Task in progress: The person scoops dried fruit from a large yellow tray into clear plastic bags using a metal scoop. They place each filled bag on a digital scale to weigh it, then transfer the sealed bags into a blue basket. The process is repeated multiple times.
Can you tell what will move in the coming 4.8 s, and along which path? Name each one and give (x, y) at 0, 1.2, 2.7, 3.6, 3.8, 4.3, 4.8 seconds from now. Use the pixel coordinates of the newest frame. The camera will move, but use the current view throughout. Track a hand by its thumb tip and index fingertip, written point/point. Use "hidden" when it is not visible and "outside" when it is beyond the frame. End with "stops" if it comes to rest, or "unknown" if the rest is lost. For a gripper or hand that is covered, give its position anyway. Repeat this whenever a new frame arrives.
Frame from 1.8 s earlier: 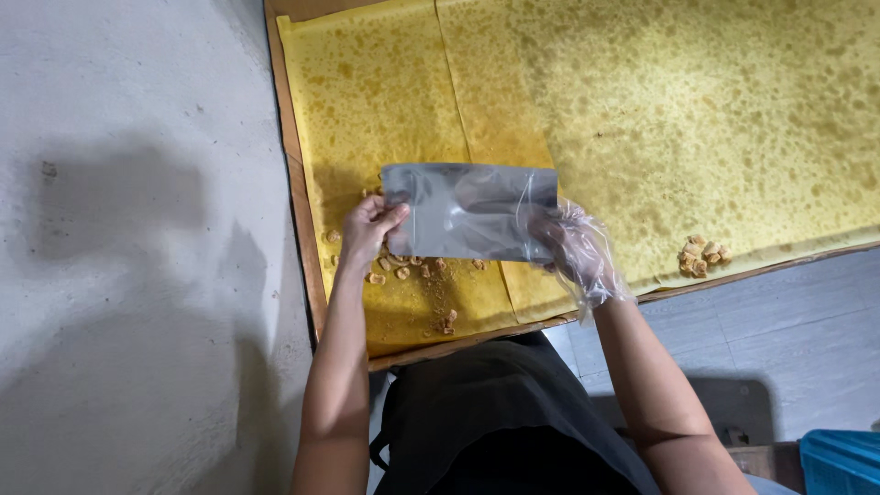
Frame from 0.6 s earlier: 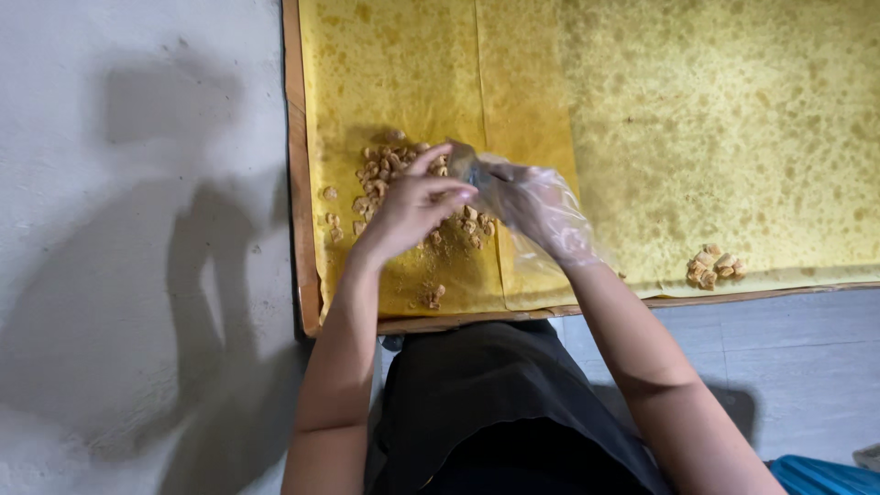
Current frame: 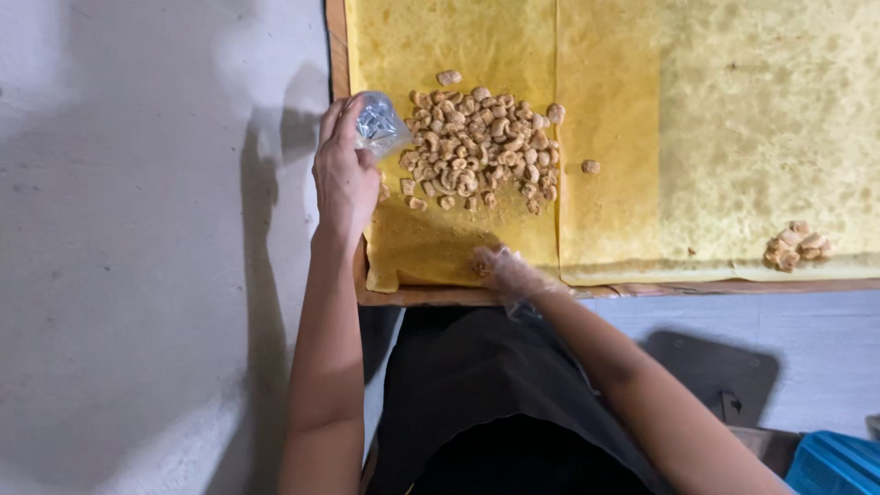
clear plastic pouch: (380, 127) (379, 123) (413, 168) (402, 160) (399, 155) (489, 141) (498, 148)
bunch of dried fruit pieces: (481, 148) (481, 148) (481, 148) (467, 128) (469, 131) (527, 89) (530, 96)
left hand: (353, 155)/(361, 96) (357, 149)/(359, 98) (410, 184)/(396, 141) (397, 182)/(382, 136) (393, 181)/(375, 127) (496, 166)/(479, 116) (510, 171)/(481, 116)
right hand: (482, 273)/(477, 254) (387, 239)/(378, 218) (565, 136)/(578, 119) (441, 181)/(447, 139) (450, 162)/(449, 144) (536, 107)/(527, 75) (548, 112)/(536, 96)

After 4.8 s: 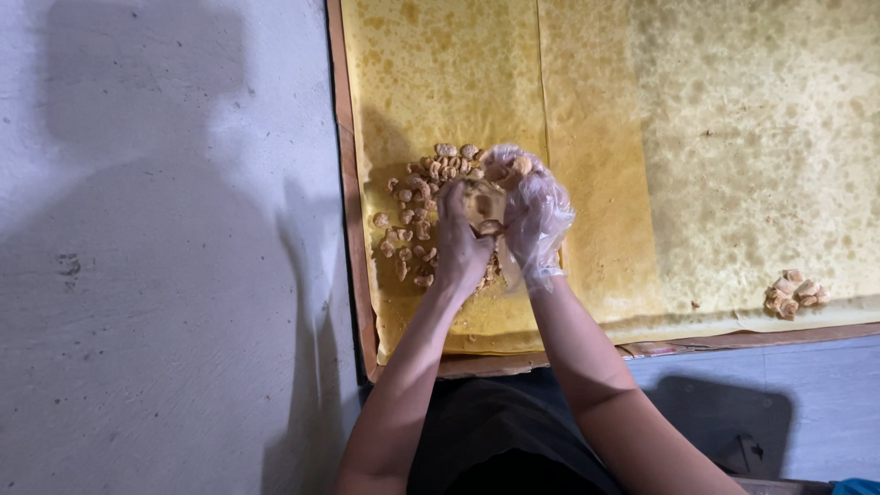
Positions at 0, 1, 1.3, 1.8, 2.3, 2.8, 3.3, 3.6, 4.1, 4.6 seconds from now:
clear plastic pouch: (483, 208) (411, 214) (402, 223) (404, 235) (467, 224) (484, 217) (459, 229) (422, 212) (425, 218) (401, 201)
bunch of dried fruit pieces: (509, 173) (468, 226) (468, 234) (469, 238) (517, 199) (510, 206) (477, 210) stops
left hand: (497, 228)/(464, 179) (410, 229)/(399, 185) (396, 241)/(382, 198) (398, 252)/(385, 207) (472, 239)/(456, 202) (489, 238)/(469, 192) (453, 245)/(449, 194) (416, 235)/(410, 191) (413, 234)/(407, 187) (400, 220)/(383, 172)
right hand: (527, 184)/(515, 167) (457, 288)/(443, 228) (457, 281)/(440, 234) (463, 265)/(450, 234) (540, 195)/(519, 167) (530, 176)/(528, 159) (600, 164)/(590, 149) (543, 215)/(568, 197) (515, 227)/(523, 206) (457, 247)/(475, 201)

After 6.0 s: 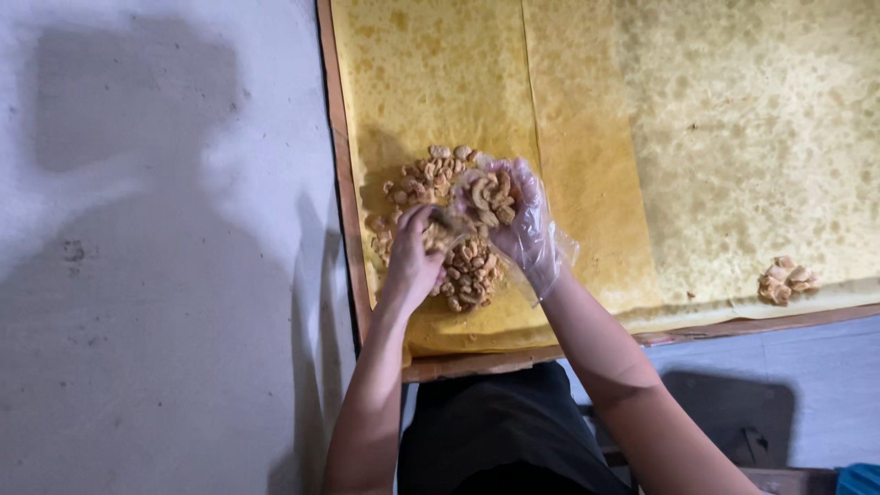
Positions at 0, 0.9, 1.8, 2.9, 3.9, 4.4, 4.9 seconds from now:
clear plastic pouch: (444, 231) (435, 227) (369, 177) (447, 214) (453, 216) (475, 211) (484, 206)
bunch of dried fruit pieces: (492, 197) (456, 197) (433, 180) (468, 218) stops
left hand: (443, 247)/(432, 202) (426, 239)/(418, 201) (366, 202)/(347, 156) (434, 231)/(434, 189) (437, 241)/(436, 194) (462, 218)/(463, 183) (468, 215)/(476, 174)
right hand: (525, 161)/(489, 165) (537, 140)/(540, 132) (416, 209)/(418, 174) (548, 164)/(552, 155) (511, 175)/(503, 166) (539, 192)/(526, 147) (570, 224)/(566, 202)

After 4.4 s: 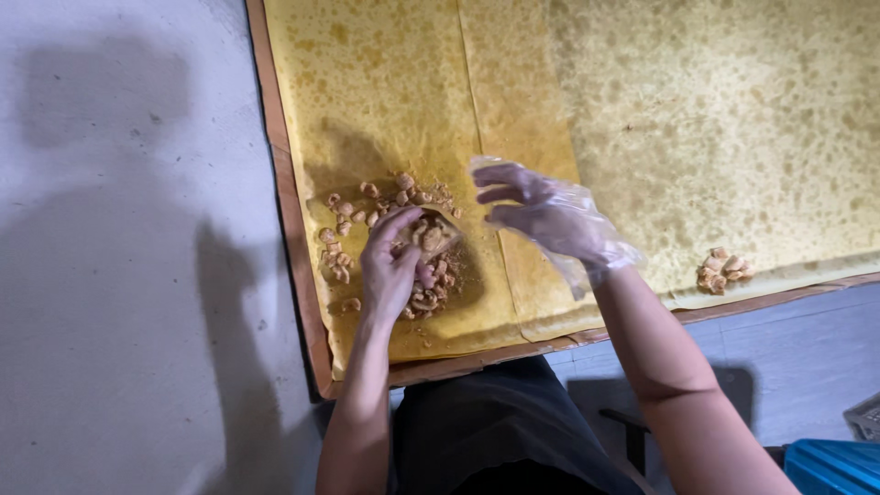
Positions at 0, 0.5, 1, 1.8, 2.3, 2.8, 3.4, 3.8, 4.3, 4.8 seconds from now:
clear plastic pouch: (432, 237) (440, 231) (569, 272) outside outside outside outside outside outside outside
left hand: (420, 245)/(419, 210) (425, 241)/(430, 200) (549, 270)/(576, 253) outside outside outside outside outside outside outside
right hand: (486, 216)/(469, 173) (524, 242)/(520, 221) (655, 329)/(658, 308) outside outside outside outside outside outside outside

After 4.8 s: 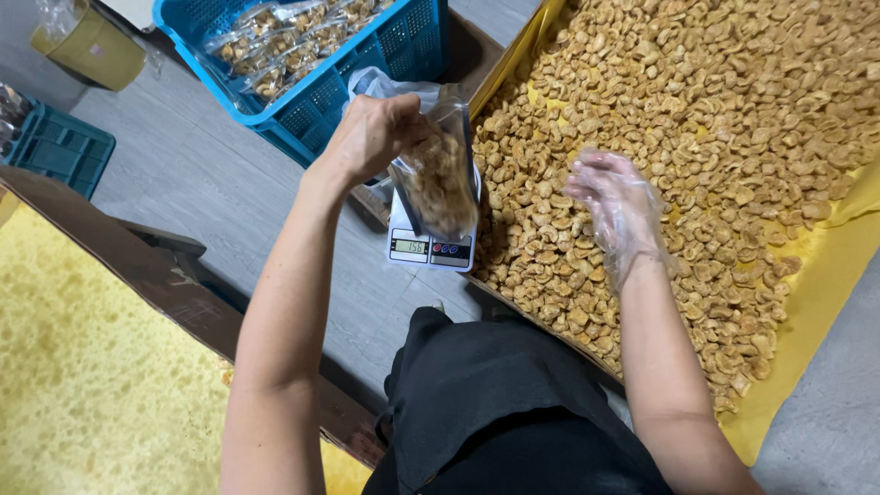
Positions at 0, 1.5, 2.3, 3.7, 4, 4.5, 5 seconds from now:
clear plastic pouch: (437, 172) (451, 287) (429, 294) (343, 52) (352, 71) (291, 65) (291, 65)
left hand: (419, 125)/(418, 128) (465, 201)/(465, 183) (384, 247)/(367, 242) (343, 56)/(348, 35) (354, 81)/(355, 64) (432, 204)/(429, 211) (408, 254)/(406, 257)
right hand: (585, 164)/(583, 154) (473, 199)/(465, 199) (452, 220)/(449, 215) (493, 218)/(488, 209) (488, 212)/(486, 213) (458, 206)/(454, 206) (446, 213)/(441, 211)

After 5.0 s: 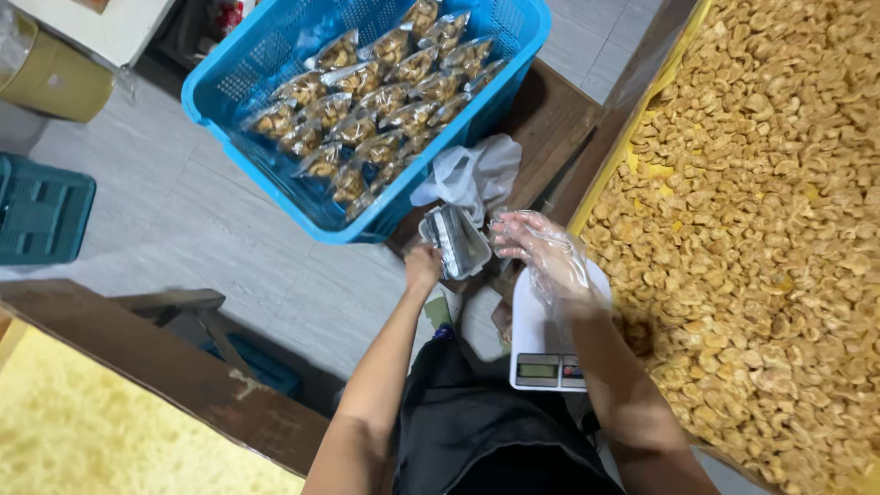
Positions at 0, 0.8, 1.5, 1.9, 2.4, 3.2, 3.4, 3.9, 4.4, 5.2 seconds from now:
clear plastic pouch: (437, 245) (314, 341) outside outside outside outside outside outside outside outside
left hand: (443, 247)/(439, 248) (358, 356)/(352, 360) outside outside outside outside outside outside outside outside
right hand: (515, 223)/(504, 217) (345, 350)/(353, 352) outside outside outside outside outside outside outside outside

